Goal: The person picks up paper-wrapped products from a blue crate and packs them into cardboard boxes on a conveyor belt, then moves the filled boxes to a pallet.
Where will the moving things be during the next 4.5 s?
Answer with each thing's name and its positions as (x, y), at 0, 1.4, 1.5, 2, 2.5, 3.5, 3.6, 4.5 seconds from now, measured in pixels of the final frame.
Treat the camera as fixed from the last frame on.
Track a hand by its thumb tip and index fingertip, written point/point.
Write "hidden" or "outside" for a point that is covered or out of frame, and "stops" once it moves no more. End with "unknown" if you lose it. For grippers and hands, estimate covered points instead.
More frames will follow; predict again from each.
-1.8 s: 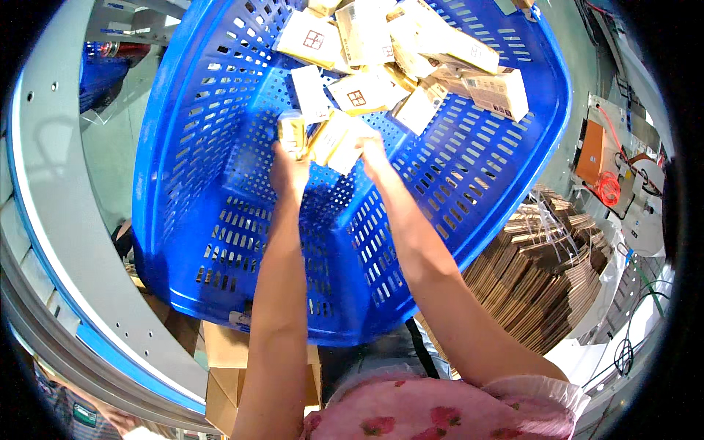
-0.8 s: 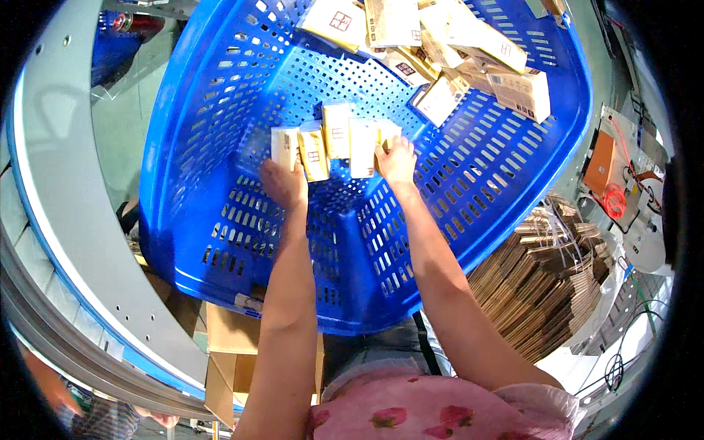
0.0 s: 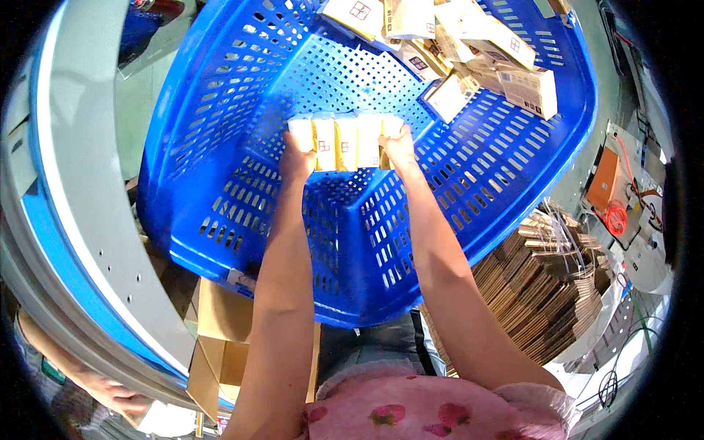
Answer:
bunch of white and yellow tissue packs: (345, 142) (300, 326) (301, 330) (307, 311) (318, 301) (314, 264) (314, 261) (293, 329)
brown cardboard box: (229, 357) (229, 357) (229, 357) (229, 357) (229, 357) (273, 352) (273, 351) (265, 344)
left hand: (311, 152)/(288, 133) (307, 310)/(295, 296) (306, 314)/(291, 295) (282, 295)/(276, 286) (301, 280)/(297, 268) (305, 278)/(298, 264) (306, 278)/(298, 263) (291, 334)/(289, 323)
right hand: (378, 138)/(389, 127) (296, 324)/(301, 313) (303, 337)/(305, 327) (316, 311)/(311, 304) (316, 309)/(312, 303) (312, 299)/(301, 289) (310, 299)/(299, 288) (302, 302)/(289, 291)

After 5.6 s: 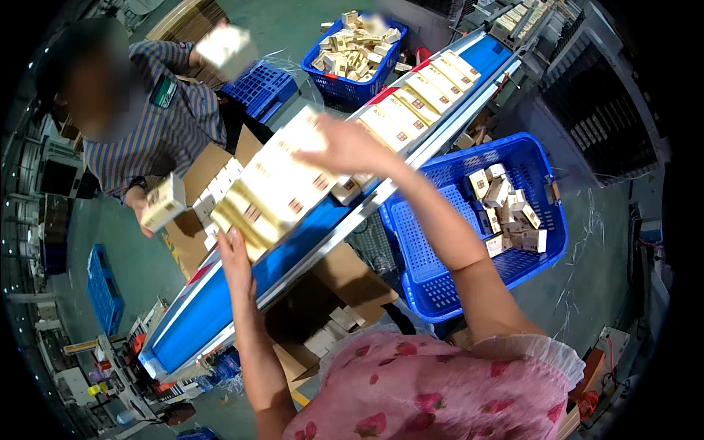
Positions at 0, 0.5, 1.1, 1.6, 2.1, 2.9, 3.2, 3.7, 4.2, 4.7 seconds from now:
bunch of white and yellow tissue packs: (333, 330) (333, 330) (333, 330) (333, 330) (333, 330) (332, 333) (318, 341) stops
bunch of white and yellow tissue packs: (275, 185) (325, 172) (302, 355) (307, 316) (323, 305) (312, 311) (317, 307) (319, 291) (305, 293) (307, 291)
brown cardboard box: (319, 313) (319, 313) (319, 313) (319, 313) (319, 313) (316, 328) (326, 325) (314, 317) stops
left hand: (235, 229)/(234, 217) (274, 209)/(289, 199) (261, 377)/(263, 361) (312, 331)/(296, 319) (330, 314)/(315, 296) (300, 342)/(285, 327) (308, 344)/(289, 335) (310, 317)/(307, 314) (302, 320)/(300, 320) (313, 318)/(305, 312)
right hand: (301, 158)/(324, 134) (367, 114)/(358, 123) (328, 321)/(324, 279) (339, 315)/(340, 310) (331, 284)/(334, 283) (338, 346)/(334, 340) (294, 305)/(300, 301) (287, 311)/(285, 304) (285, 317)/(285, 312) (304, 318)/(303, 313)

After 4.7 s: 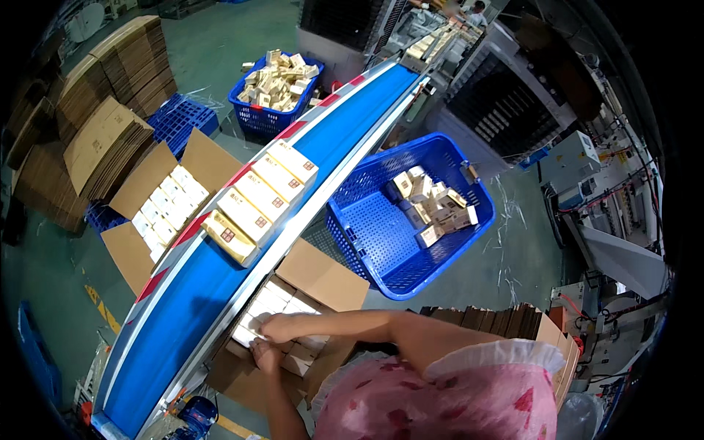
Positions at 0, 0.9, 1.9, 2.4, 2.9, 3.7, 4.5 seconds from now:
bunch of white and yellow tissue packs: (261, 200) (231, 231) (321, 346) (319, 351) stops
bunch of white and yellow tissue packs: hidden hidden hidden (436, 188) (434, 188) (423, 196) (393, 243)
left hand: (275, 344)/(263, 340) (199, 256)/(192, 256) (288, 344)/(286, 353) (330, 276)/(328, 278) (420, 197)/(418, 175) (417, 212)/(401, 204) (382, 264)/(364, 263)
right hand: (272, 338)/(268, 333) (239, 189)/(249, 174) (367, 291)/(375, 288) (444, 246)/(447, 244) (445, 205)/(446, 200) (433, 199)/(435, 197) (402, 239)/(408, 237)

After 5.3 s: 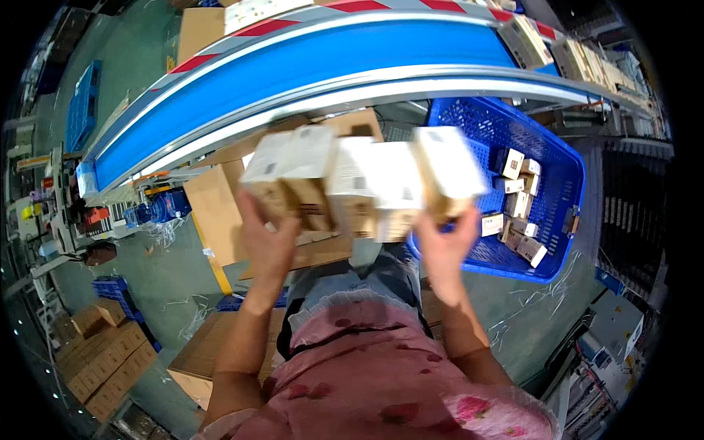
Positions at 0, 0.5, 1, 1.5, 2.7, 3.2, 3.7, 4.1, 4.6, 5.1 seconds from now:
bunch of white and yellow tissue packs: (361, 179) (297, 156) (287, 162) hidden hidden hidden hidden hidden hidden hidden
bunch of white and yellow tissue packs: (572, 57) (572, 57) (572, 57) (549, 56) (235, 201) (264, 177) (257, 168) hidden hidden hidden
brown cardboard box: (280, 203) (280, 203) (280, 203) (280, 203) (280, 203) (300, 203) (294, 204) (305, 192) (287, 199) (302, 189)
left hand: (294, 210)/(256, 178) (284, 165)/(281, 170) (307, 168)/(311, 156) (301, 178)/(309, 170) (248, 212)/(214, 199) (235, 171)/(241, 168) (283, 186)/(279, 166) (301, 232)/(293, 205) (274, 216)/(263, 194) (296, 153)/(293, 131)
right hand: (421, 211)/(445, 192) (333, 146)/(336, 146) (436, 120)/(438, 121) (572, 65)/(572, 69) (316, 180)/(340, 151) (325, 125)/(335, 131) (351, 186)/(356, 188) (360, 184)/(364, 187) (305, 226)/(305, 218) (305, 256)/(315, 258)

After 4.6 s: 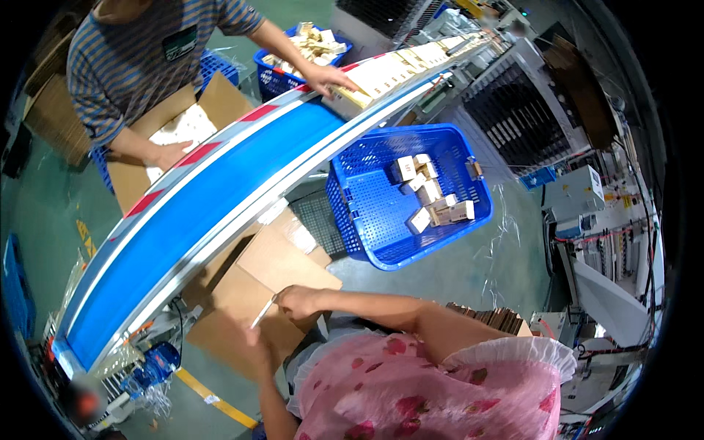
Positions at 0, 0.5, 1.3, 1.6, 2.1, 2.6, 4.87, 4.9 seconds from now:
brown cardboard box: (262, 302) (268, 288) (251, 344) (256, 376) (159, 421) (82, 377) hidden hidden
left hand: (260, 322)/(240, 310) (246, 262)/(234, 246) (211, 373)/(215, 365) (224, 395)/(231, 383) (124, 427)/(130, 428) (73, 372)/(65, 372) outside outside
right hand: (290, 313)/(285, 308) (306, 335)/(314, 333) (266, 285)/(262, 289) (248, 341)/(251, 351) (180, 392)/(178, 396) (88, 348)/(94, 355) unknown

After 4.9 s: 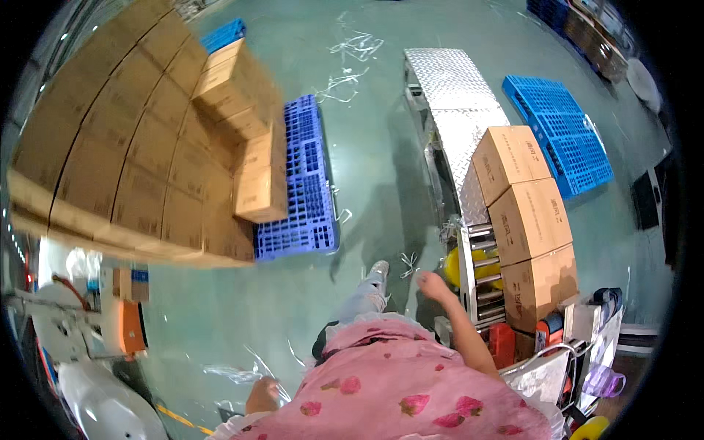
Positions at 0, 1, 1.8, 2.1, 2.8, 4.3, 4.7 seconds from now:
sealed brown cardboard box: (510, 159) (486, 108) (391, 154) (310, 218) (250, 248) hidden hidden
sealed brown cardboard box: (530, 220) (530, 220) (530, 220) (530, 220) (530, 220) (488, 127) (467, 111)
sealed brown cardboard box: (540, 285) (540, 285) (540, 285) (540, 285) (540, 285) (505, 206) (483, 170)
left hand: (278, 377)/(278, 381) (457, 110)/(447, 107) (371, 179)/(371, 185) (293, 241)/(291, 251) (258, 267)/(249, 262) (486, 90)/(478, 84) (489, 86)/(489, 83)
right hand: (420, 278)/(422, 281) (507, 130)/(512, 138) (416, 141)/(418, 135) (335, 205)/(339, 201) (266, 241)/(276, 241) (528, 148)/(525, 159) (516, 156)/(516, 161)

